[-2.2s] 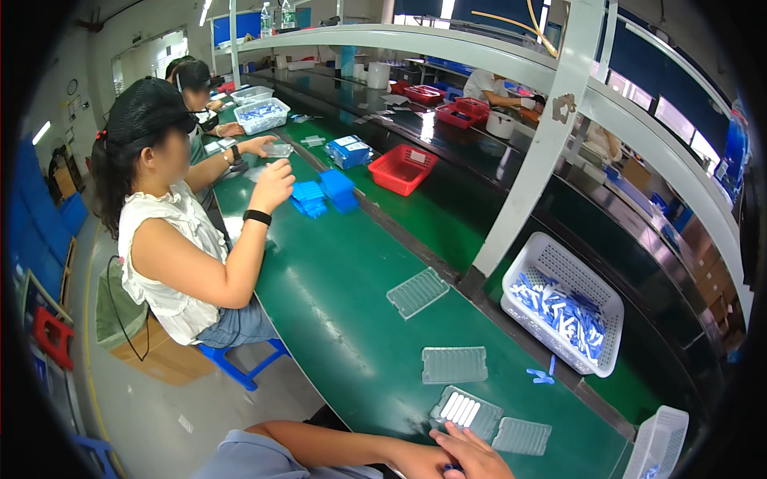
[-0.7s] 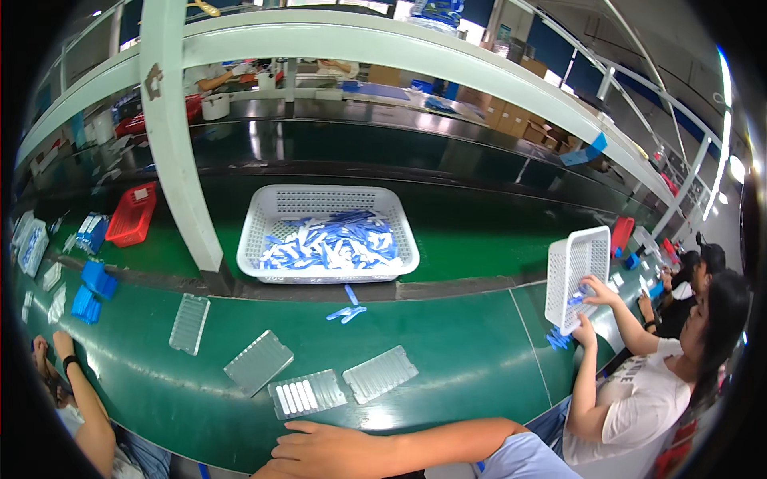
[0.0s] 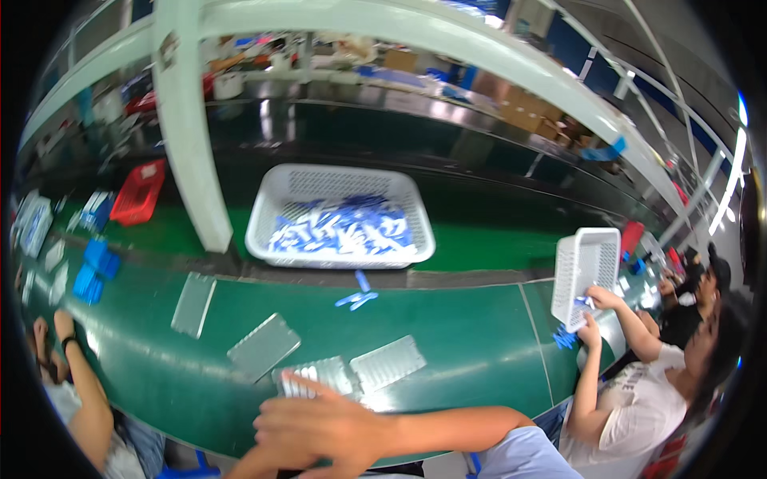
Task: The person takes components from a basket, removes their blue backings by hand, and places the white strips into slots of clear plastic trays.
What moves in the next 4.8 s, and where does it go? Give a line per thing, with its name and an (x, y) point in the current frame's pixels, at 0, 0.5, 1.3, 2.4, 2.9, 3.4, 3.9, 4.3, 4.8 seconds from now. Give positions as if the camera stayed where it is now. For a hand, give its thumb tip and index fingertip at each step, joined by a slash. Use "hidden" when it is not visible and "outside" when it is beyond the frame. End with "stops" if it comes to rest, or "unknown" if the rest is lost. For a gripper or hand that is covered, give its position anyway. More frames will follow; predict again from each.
bunch of blue-backed white strips: hidden (295, 422) (319, 434) (314, 437) (302, 428) (295, 424) (312, 429) (299, 422) (301, 423)
white strip with blue backing: hidden hidden hidden (304, 423) (305, 383) (297, 388) (288, 386) stops
white strip with blue backing: hidden hidden hidden hidden hidden hidden (305, 416) (304, 393) (316, 381)
left hand: (342, 424)/(350, 411) (323, 419)/(320, 418) (345, 430)/(348, 430) (332, 450)/(347, 433) (320, 433)/(334, 420) (312, 426)/(323, 409) (327, 431)/(334, 411) (317, 423)/(326, 408) (320, 425)/(329, 410)
right hand: outside/(261, 433) (318, 445)/(284, 400) (324, 452)/(303, 409) (345, 408)/(343, 403) (345, 379)/(342, 372) (354, 406)/(334, 382) (335, 418)/(334, 408) (357, 395)/(352, 389) (355, 385)/(350, 377)

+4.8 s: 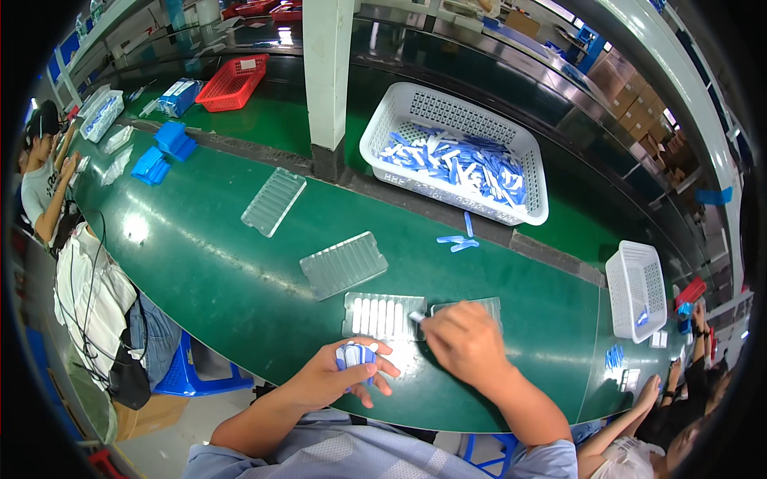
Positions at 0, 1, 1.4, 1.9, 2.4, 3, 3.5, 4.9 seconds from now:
bunch of blue-backed white strips: (355, 357) (379, 377) (387, 372) (386, 371) (379, 370) (369, 358) (366, 361) (365, 365)
clear slotted plastic tray: (383, 317) (383, 317) (385, 316) (384, 317) (385, 317) (380, 317) (364, 320) (364, 320)
clear slotted plastic tray: (467, 311) (467, 311) (467, 311) (467, 311) (467, 318) (455, 320) (442, 326) (442, 326)
white strip with blue backing: (418, 317) (384, 323) stops
white strip with blue backing: hidden (391, 366) (434, 319) (429, 312) (415, 319) (395, 323) stops
left hand: (376, 365)/(388, 350) (393, 386)/(413, 354) (382, 381)/(397, 333) (376, 382)/(392, 332) (378, 380)/(403, 332) (374, 370)/(393, 332) (384, 370)/(401, 341) (381, 373)/(393, 362)
right hand: (428, 331)/(427, 321) (410, 367)/(402, 359) (451, 324)/(445, 314) (444, 322)/(445, 313) (429, 351)/(427, 321) (451, 347)/(462, 306) (421, 369)/(426, 343) (447, 343)/(441, 334)

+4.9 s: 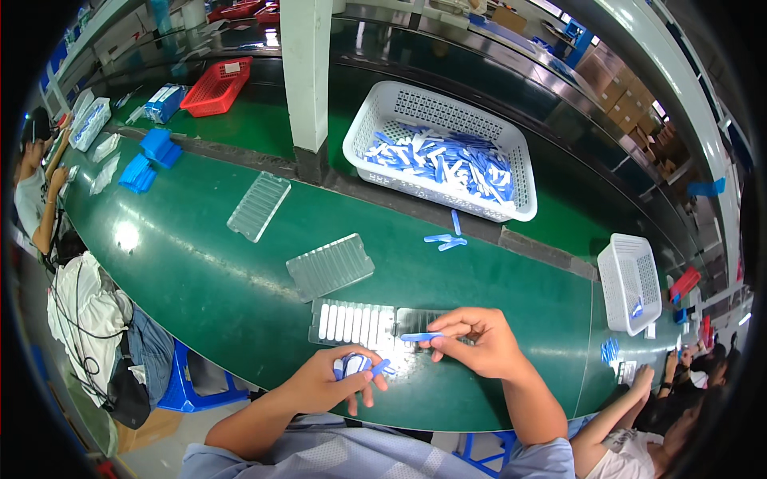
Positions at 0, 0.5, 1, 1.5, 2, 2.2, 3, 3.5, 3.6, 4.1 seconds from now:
bunch of blue-backed white strips: (356, 368) (349, 364) (345, 365) (340, 365) (340, 359) (337, 360) (332, 356) (322, 359) (320, 360) (322, 371)
white strip with blue backing: (422, 336) (408, 333) (406, 338) (412, 333) (408, 318) (406, 325) (410, 333) (409, 329) stops
right hand: (438, 343)/(431, 335) (418, 346)/(419, 342) (420, 362)/(420, 354) (413, 338)/(422, 334) (410, 324)/(414, 314) (410, 326)/(411, 318) (422, 339)/(411, 323) (389, 373)/(398, 368) (393, 373)/(401, 368) (380, 376)/(417, 365)

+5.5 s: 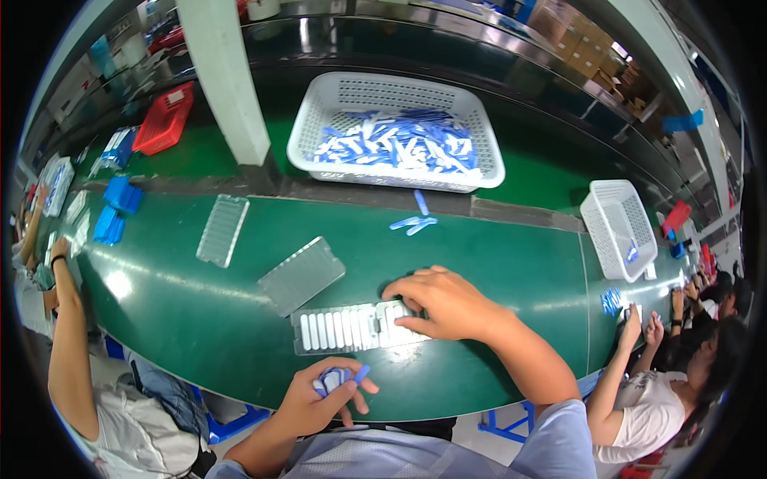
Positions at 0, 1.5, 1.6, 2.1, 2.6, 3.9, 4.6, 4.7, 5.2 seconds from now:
bunch of blue-backed white strips: (337, 381) (363, 373) (363, 375) (351, 366) (346, 362) (347, 364) (343, 368) (346, 369) (365, 375)
white strip with blue backing: hidden (376, 371) (377, 373) (372, 375) (373, 371) (409, 320) stops
white strip with blue backing: hidden hidden hidden hidden hidden hidden (434, 317) (419, 320) (416, 319)
left hand: (356, 383)/(363, 371) (391, 385)/(394, 367) (389, 385)/(393, 370) (360, 360)/(383, 367) (368, 363)/(377, 356) (364, 360)/(374, 357) (359, 366)/(372, 357) (361, 366)/(374, 357) (380, 371)/(392, 365)
right hand: (406, 320)/(401, 306) (382, 373)/(380, 362) (382, 372)/(384, 362) (386, 363)/(393, 356) (389, 369)/(381, 359) (392, 362)/(372, 344) (437, 338)/(443, 330) (435, 341)/(436, 329) (408, 373)/(406, 356)

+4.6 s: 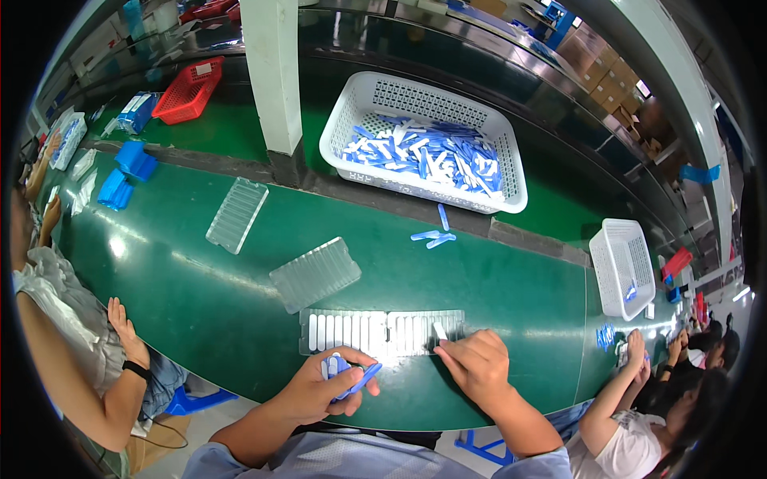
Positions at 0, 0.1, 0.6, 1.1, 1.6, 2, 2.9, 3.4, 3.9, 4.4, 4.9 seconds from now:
bunch of blue-backed white strips: (344, 372) (347, 373) (365, 382) (353, 382) (364, 383) (362, 385) (354, 382) (375, 389) (352, 389) (332, 381) (285, 349)
white strip with blue backing: hidden hidden (393, 382) (431, 337) stops
white strip with blue backing: hidden hidden hidden hidden (396, 378) (439, 326) (440, 333) stops
white strip with blue backing: hidden hidden hidden hidden hidden hidden hidden (408, 385) (482, 308) (454, 333) (455, 335)
left hand: (361, 372)/(373, 364) (362, 372)/(375, 364) (382, 379)/(393, 374) (367, 381)/(377, 378) (380, 381)/(389, 380) (376, 385)/(382, 381) (366, 382)/(373, 378) (395, 388)/(396, 387) (368, 390)/(373, 386) (345, 382)/(353, 378) (300, 345)/(308, 343)
right hand: (439, 352)/(447, 345) (436, 355)/(440, 343) (409, 384)/(409, 367) (436, 333)/(436, 325) (405, 377)/(401, 365) (444, 330)/(442, 317) (449, 347)/(452, 339) (414, 387)/(409, 370) (497, 304)/(495, 314) (451, 363)/(454, 351) (459, 358)/(467, 328)

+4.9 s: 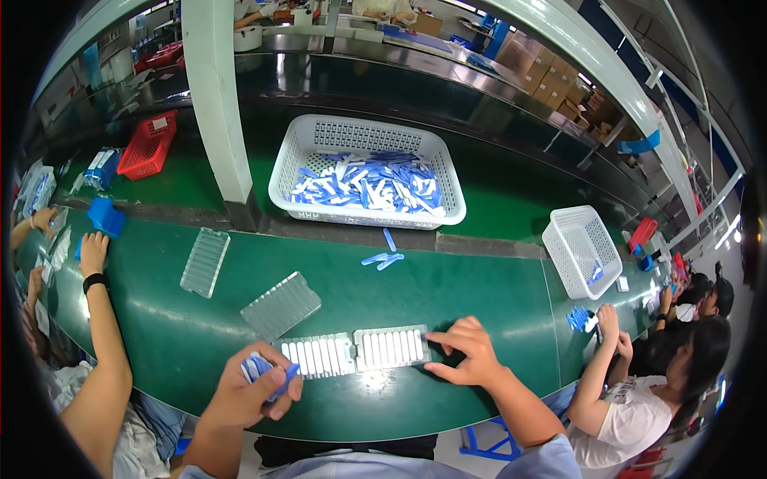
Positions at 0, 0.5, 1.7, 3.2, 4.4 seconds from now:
bunch of blue-backed white strips: (266, 375) (265, 280) (217, 289) (236, 286) (242, 329)
clear slotted plastic tray: (280, 307) (280, 307) (280, 307) (420, 407) (340, 410)
left hand: (278, 370)/(285, 367) (281, 280)/(282, 279) (234, 276)/(230, 267) (250, 275)/(250, 264) (261, 321)/(269, 319)
right hand: (430, 365)/(432, 337) (508, 248)/(518, 222) (340, 304)/(316, 262) (460, 406)/(446, 358) (370, 417)/(372, 406)

